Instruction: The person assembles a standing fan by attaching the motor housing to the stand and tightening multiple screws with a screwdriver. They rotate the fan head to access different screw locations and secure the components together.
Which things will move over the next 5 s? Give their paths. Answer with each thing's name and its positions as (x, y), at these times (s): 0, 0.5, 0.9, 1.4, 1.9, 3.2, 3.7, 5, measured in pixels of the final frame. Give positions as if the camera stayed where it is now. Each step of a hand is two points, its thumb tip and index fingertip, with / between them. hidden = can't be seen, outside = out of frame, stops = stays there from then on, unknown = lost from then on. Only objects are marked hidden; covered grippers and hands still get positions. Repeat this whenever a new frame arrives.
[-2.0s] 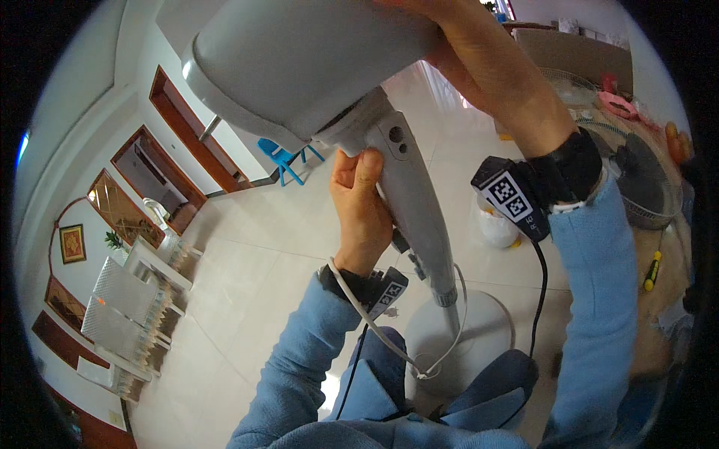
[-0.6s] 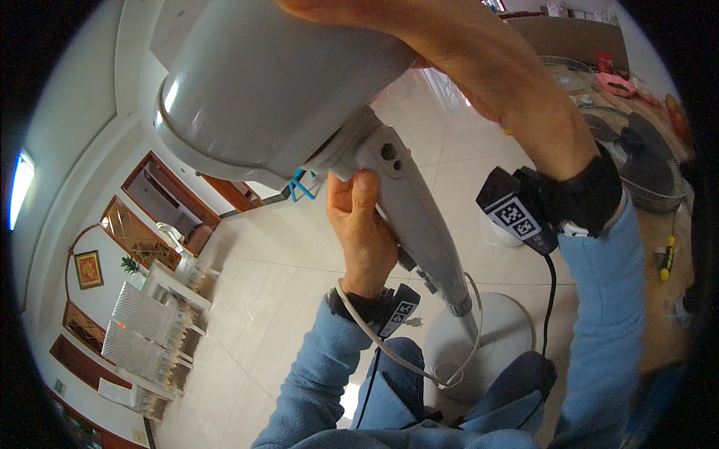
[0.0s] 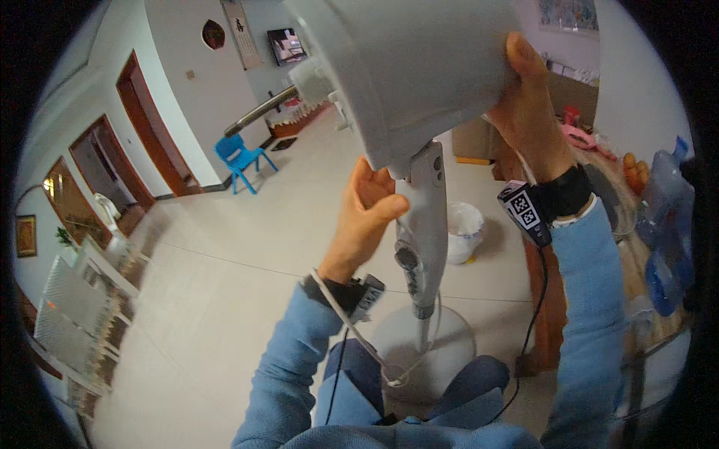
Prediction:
grey standing fan with motor housing: (425, 189) (416, 196) (420, 190) (432, 187) (462, 193) (453, 189) (448, 193) (457, 198)
left hand: (405, 197)/(397, 143) (350, 146)/(403, 109) (276, 176)/(337, 89) (310, 131)/(320, 82) (391, 147)/(349, 88) (436, 85)/(340, 40) (345, 91)/(353, 49) (315, 30)/(397, 23)
right hand: (529, 61)/(474, 32) (485, 32)/(439, 19) (544, 56)/(422, 6) (530, 33)/outside (563, 50)/outside (530, 40)/(462, 17) (531, 28)/(452, 0) (538, 25)/(507, 16)

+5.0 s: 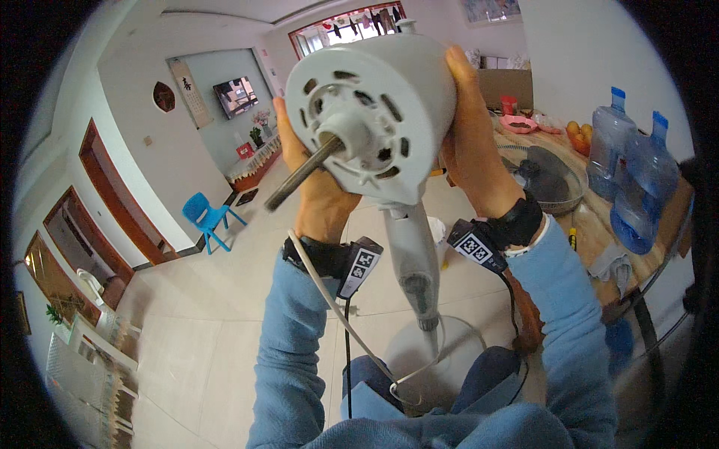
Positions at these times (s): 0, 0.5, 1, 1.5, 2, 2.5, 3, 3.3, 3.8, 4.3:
grey standing fan with motor housing: (404, 219) (416, 189) (426, 177) (422, 198) (459, 226) (472, 229) (487, 269) (501, 284) (497, 339) (506, 267)
left hand: (270, 106)/(332, 85) (268, 129)/(340, 111) (331, 165)/(411, 198) (359, 200)/(393, 212) (373, 209)/(386, 190) (466, 290)/(512, 250) (452, 287)/(512, 271) (466, 285)/(515, 254) (458, 262)/(507, 238) (447, 256)/(505, 250)
right hand: (444, 62)/(422, 54) (460, 77)/(443, 68) (485, 107)/(499, 117) (495, 95)/(557, 146) (497, 149)/(590, 148) (473, 173)/(601, 146) (465, 175)/(618, 144) (464, 146)/(673, 120) unknown

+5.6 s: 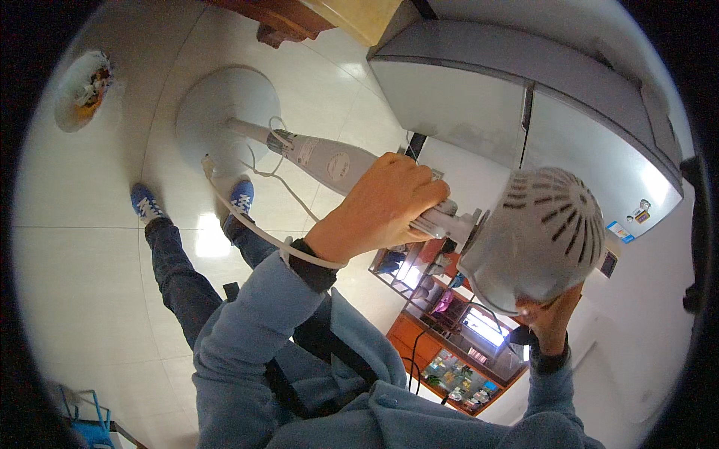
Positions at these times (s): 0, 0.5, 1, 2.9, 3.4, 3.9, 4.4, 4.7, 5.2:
grey standing fan with motor housing: (434, 219) (421, 202) (425, 197) (421, 194) (422, 197) (422, 193) (426, 197) (450, 178) (410, 104)
left hand: (428, 234)/(440, 196) (410, 226)/(418, 178) (411, 219)/(422, 152) (468, 192)/(474, 174) (473, 189)/(467, 171) (476, 180)/(466, 163) (479, 188)/(470, 163) (449, 200)/(481, 153) (403, 166)/(423, 127)
right hand: (501, 311)/(571, 242) (512, 311)/(576, 240) (518, 301)/(574, 217) (502, 253)/(526, 203) (506, 264)/(524, 197) (512, 259)/(532, 200) (506, 269)/(524, 206) (499, 244)/(525, 191) (288, 148)/(304, 105)

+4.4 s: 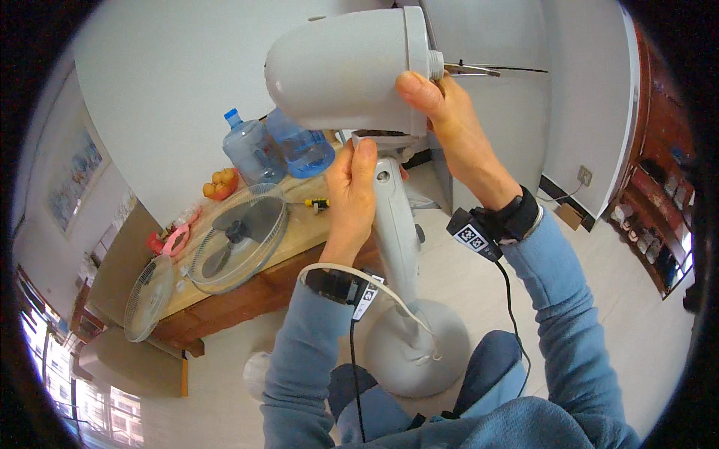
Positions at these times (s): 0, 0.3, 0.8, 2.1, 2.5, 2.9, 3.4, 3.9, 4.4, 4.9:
grey standing fan with motor housing: (388, 189) (381, 164) (375, 191) (340, 191) (338, 202) (334, 232) (326, 244) (334, 240) (331, 241) (329, 235)
left hand: (365, 139)/(387, 144) (394, 164)/(368, 137) (413, 207)/(377, 184) (376, 209)/(355, 180) (353, 227)/(365, 179) (342, 265)/(351, 204) (267, 226)/(277, 180) (297, 198)/(301, 180) (299, 201)/(303, 174) (286, 209)/(311, 187)
right hand: (395, 84)/(395, 82) (424, 95)/(421, 77) (398, 304)/(387, 276) (380, 313)/(395, 293) (371, 319)/(396, 310) (381, 342)/(389, 314) (316, 77)/(268, 67) (339, 62)/(282, 70) (357, 125)/(346, 122) (324, 209)/(318, 199)

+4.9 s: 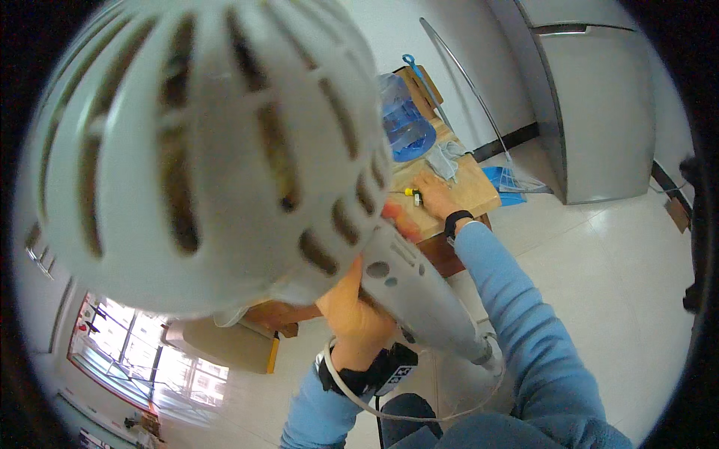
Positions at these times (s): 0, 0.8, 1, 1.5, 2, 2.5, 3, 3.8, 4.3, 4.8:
grey standing fan with motor housing: (393, 278) (388, 275) (394, 276) (405, 266) (446, 223) (404, 224) (402, 230) (406, 231) (422, 223) (431, 225)
yellow and green screwdriver: (412, 193) (513, 147) (586, 172) (573, 272) (620, 224) (580, 230) (552, 260) (562, 238) (587, 226) (598, 217)
left hand: (323, 248)/(372, 201) (320, 244)/(362, 190) (331, 242)/(390, 178) (366, 202)/(388, 188) (421, 159)/(406, 149) (317, 206)/(374, 157) (323, 226)/(378, 169) (325, 217)/(377, 169) (365, 206)/(393, 164) (375, 210)/(402, 158)
right hand: (424, 195)/(416, 184) (542, 153)/(531, 164) (623, 177)/(601, 176) (620, 270)/(586, 265) (655, 237)/(631, 217) (633, 249)/(617, 222) (613, 272)/(606, 238) (625, 254)/(615, 219) (631, 254)/(622, 216) (633, 238)/(620, 206)

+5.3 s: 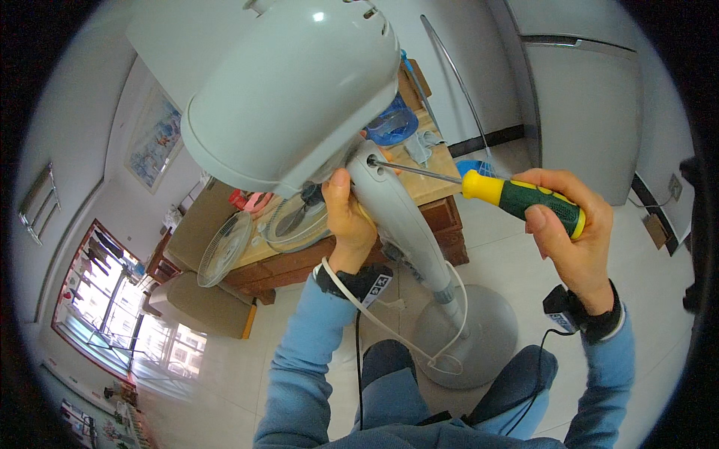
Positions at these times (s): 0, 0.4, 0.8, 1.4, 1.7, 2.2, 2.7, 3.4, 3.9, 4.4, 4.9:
grey standing fan with motor housing: (377, 189) (385, 186) (389, 187) (385, 187) (390, 199) (397, 204) (396, 204) (387, 195) (391, 208) (388, 191) (382, 193)
yellow and green screwdriver: (501, 193) (506, 193) (505, 154) (511, 147) (519, 168) (539, 177) (520, 177) (496, 149) (516, 159) (500, 142) (486, 135)
left hand: (331, 172)/(360, 137) (329, 176)/(369, 144) (334, 175)/(379, 145) (349, 180)/(383, 130) (358, 191)/(398, 144) (377, 180)/(403, 127) (378, 176)/(396, 130) (354, 170)/(380, 135) (344, 187)/(377, 128) (333, 161)/(336, 106) (323, 174)/(320, 116)
right hand: (527, 212)/(520, 181) (510, 212)/(517, 223) (512, 176)/(502, 139) (523, 179)/(521, 138) (528, 176)/(551, 180) (536, 185)/(549, 180) (494, 166)/(516, 199) (491, 153)/(507, 150) (508, 174)/(525, 156) (490, 166)/(515, 148) (490, 151)/(504, 128)

